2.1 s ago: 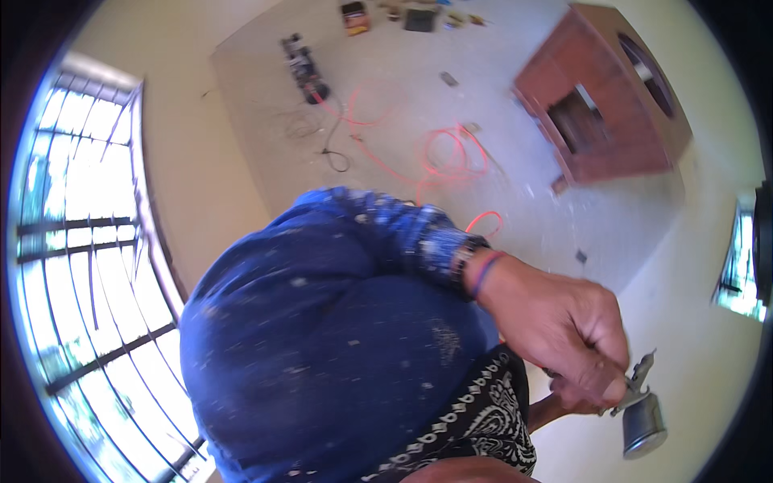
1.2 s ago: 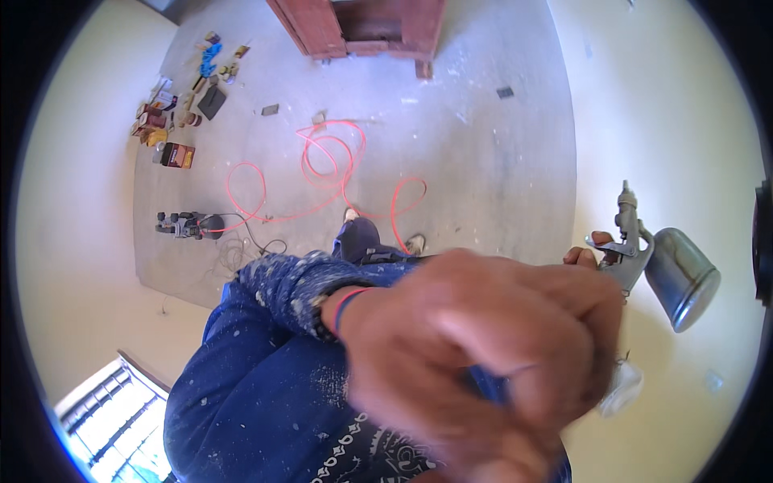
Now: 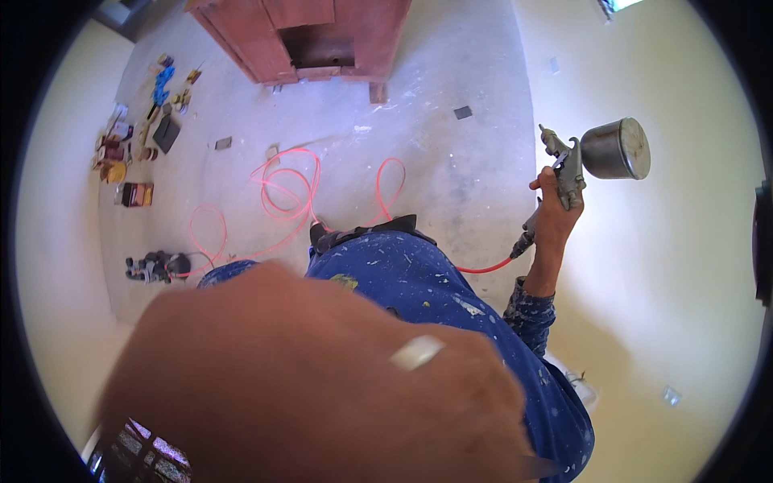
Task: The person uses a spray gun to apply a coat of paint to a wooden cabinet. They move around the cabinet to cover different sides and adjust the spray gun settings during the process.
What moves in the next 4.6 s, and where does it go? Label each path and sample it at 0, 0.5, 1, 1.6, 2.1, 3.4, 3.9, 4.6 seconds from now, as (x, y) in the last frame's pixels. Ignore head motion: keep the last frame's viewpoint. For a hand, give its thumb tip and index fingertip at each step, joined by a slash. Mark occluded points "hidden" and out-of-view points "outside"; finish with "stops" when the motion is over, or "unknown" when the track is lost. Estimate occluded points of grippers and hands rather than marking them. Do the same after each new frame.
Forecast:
metal paint spray gun: (577, 164) (617, 174) (681, 148) (692, 126) outside outside outside outside
red air hose: (477, 269) (534, 310) (614, 341) (429, 223) (414, 194) (344, 120) (336, 104) (296, 102)
left hand: outside (431, 234)/(447, 227) (432, 222)/(453, 203) (281, 251)/(282, 247) (245, 248)/(238, 254) (186, 136)/(193, 147) (177, 124)/(182, 134) (165, 133)/(171, 142)
right hand: (548, 168)/(546, 173) (592, 178)/(591, 165) (664, 152)/(658, 153) (667, 121)/(660, 121) outside outside outside outside

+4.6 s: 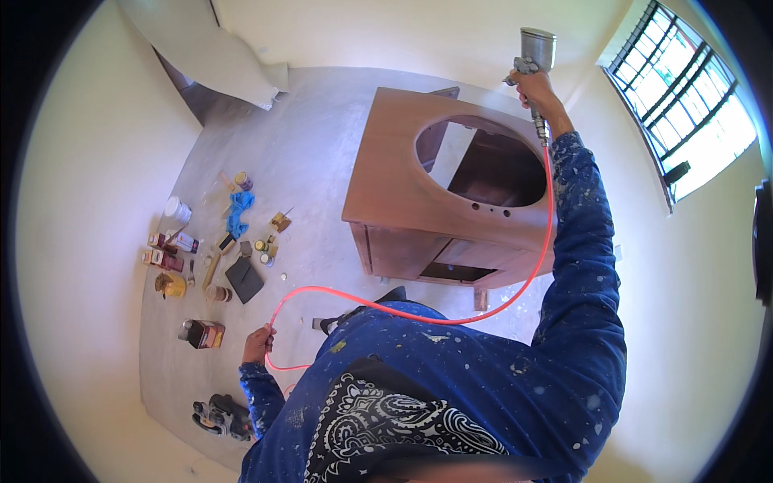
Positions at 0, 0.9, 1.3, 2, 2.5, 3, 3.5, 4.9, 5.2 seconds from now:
metal paint spray gun: (533, 65) (426, 36) (520, 64) (611, 112) (626, 125) (570, 85) (595, 108) (632, 128) (613, 123)
red air hose: (435, 321) (407, 319) (432, 323) (468, 326) (470, 324) (447, 330) (444, 333) (443, 316) (433, 335)
left hand: (267, 324)/(274, 334) (261, 332)/(271, 340) (273, 315)/(282, 325) (302, 292)/(308, 304) (300, 291)/(306, 304) (281, 292)/(287, 305) (277, 292)/(283, 305) (277, 278)/(281, 292) (276, 274)/(280, 288)
right hand: (510, 73)/(515, 82) (404, 42)/(411, 50) (499, 64)/(505, 72) (592, 108)/(594, 118) (603, 122)/(609, 138) (550, 85)/(553, 97) (576, 106)/(579, 116) (609, 125)/(615, 138) (594, 121)/(596, 136)

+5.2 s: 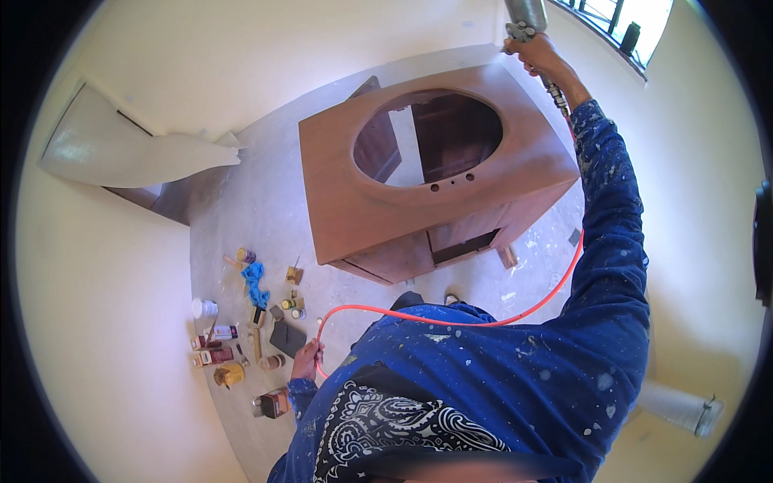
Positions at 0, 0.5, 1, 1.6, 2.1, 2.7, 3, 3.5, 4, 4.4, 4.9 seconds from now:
metal paint spray gun: (525, 29) (539, 36) (562, 38) (573, 43) (560, 48) (593, 51) (575, 54) (598, 59) (577, 63) (606, 66) (586, 67)
red air hose: (471, 325) (470, 330) (465, 331) (427, 327) (417, 329) (420, 330) (411, 323) (421, 328) (420, 330) (428, 333) (412, 323)
left hand: (313, 340)/(323, 348) (310, 342)/(320, 351) (308, 339)/(317, 348) (303, 338)/(311, 347) (302, 333)/(310, 342) stops
right hand: (503, 41)/(518, 53) (519, 41)/(529, 55) (539, 49)/(552, 65) (548, 49)/(560, 67) (542, 54)/(549, 67) (564, 60)/(578, 81) (556, 61)/(563, 77) (572, 67)/(581, 84) (561, 69)/(567, 84) (579, 74)/(588, 91) (571, 76)/(576, 91)

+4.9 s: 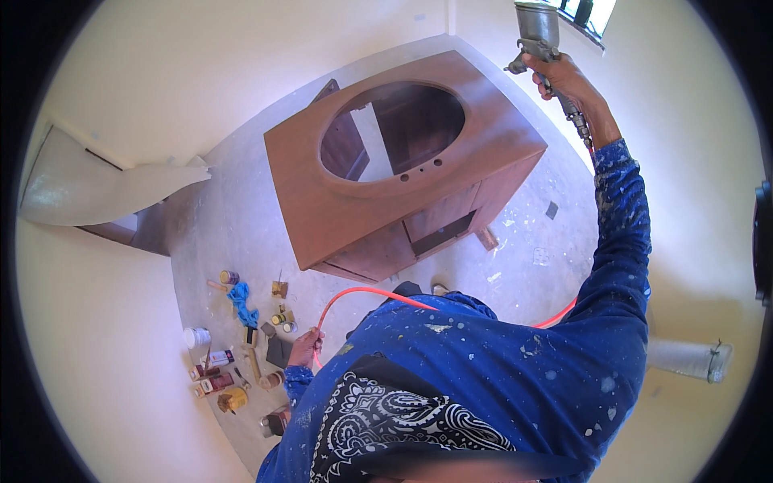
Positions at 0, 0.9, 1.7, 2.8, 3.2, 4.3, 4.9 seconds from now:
metal paint spray gun: (537, 47) (550, 51) (570, 59) (582, 59) (542, 63) (512, 99) (610, 93)
red air hose: (417, 304) (409, 305) (427, 299) (466, 308) (449, 299) (463, 335) (494, 327)
left hand: (314, 328)/(322, 338) (318, 331)/(324, 341) (333, 313)/(333, 326) (346, 310)/(346, 325) (339, 309)/(339, 325) (343, 324)/(341, 339) (351, 328)/(351, 344)
right hand: (524, 57)/(531, 69) (531, 58)/(543, 74) (554, 63)/(559, 79) (556, 69)/(566, 85) (530, 77)/(539, 89) (500, 108)/(514, 126) (578, 101)/(585, 115)

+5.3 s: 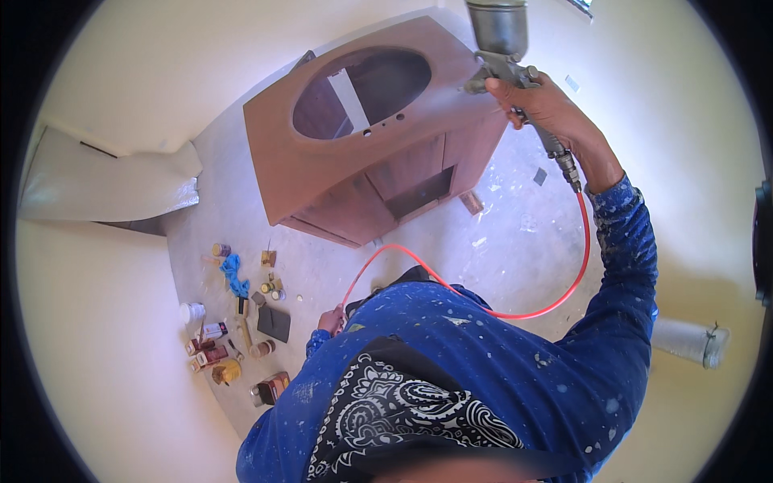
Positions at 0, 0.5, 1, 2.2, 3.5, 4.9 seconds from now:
metal paint spray gun: (504, 65) (574, 65) (505, 79) (582, 68) (243, 250) (531, 77)
red air hose: (483, 310) (490, 306) (471, 321) (480, 306) (389, 312) (401, 294)
left hand: (342, 302)/(343, 317) (338, 310)/(341, 325) (323, 309)/(327, 324) (320, 299)/(328, 314) (299, 328)/(307, 340) (324, 301)/(327, 312)
right hand: (490, 80)/(496, 89) (547, 74)/(553, 86) (477, 98)/(495, 108) (552, 79)/(558, 89) (240, 277)/(259, 260) (503, 91)/(510, 105)

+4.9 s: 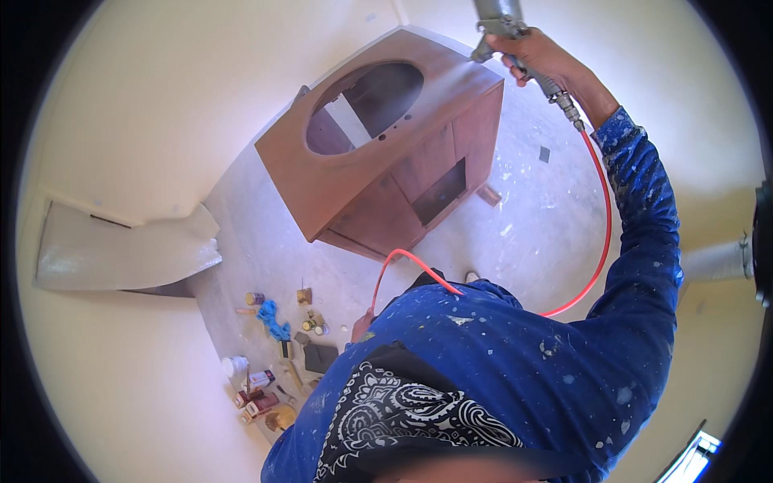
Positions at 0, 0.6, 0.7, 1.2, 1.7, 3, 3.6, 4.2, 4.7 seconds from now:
metal paint spray gun: (504, 29) (492, 15) (464, 20) (201, 178) (166, 197) (226, 151) (241, 138) (251, 124) (249, 111)
red air hose: (447, 285) (457, 249) (443, 245) (252, 323) (232, 330) (271, 289) (285, 273) (310, 270) (349, 228)
left hand: (372, 308)/(377, 321) (375, 301)/(370, 302) (353, 277)/(349, 276) (223, 220)/(207, 203) (158, 233)/(195, 232) (228, 196)/(235, 182) (248, 197)/(235, 174) (247, 181)/(231, 160) (251, 161)/(232, 146)
right hand: (487, 44)/(497, 57) (501, 20)/(493, 34) (478, 23)/(465, 38) (194, 213)/(211, 176) (166, 243)/(180, 186) (227, 182)/(232, 151) (250, 153)/(256, 133) (284, 117)/(273, 110) (314, 81)/(267, 104)

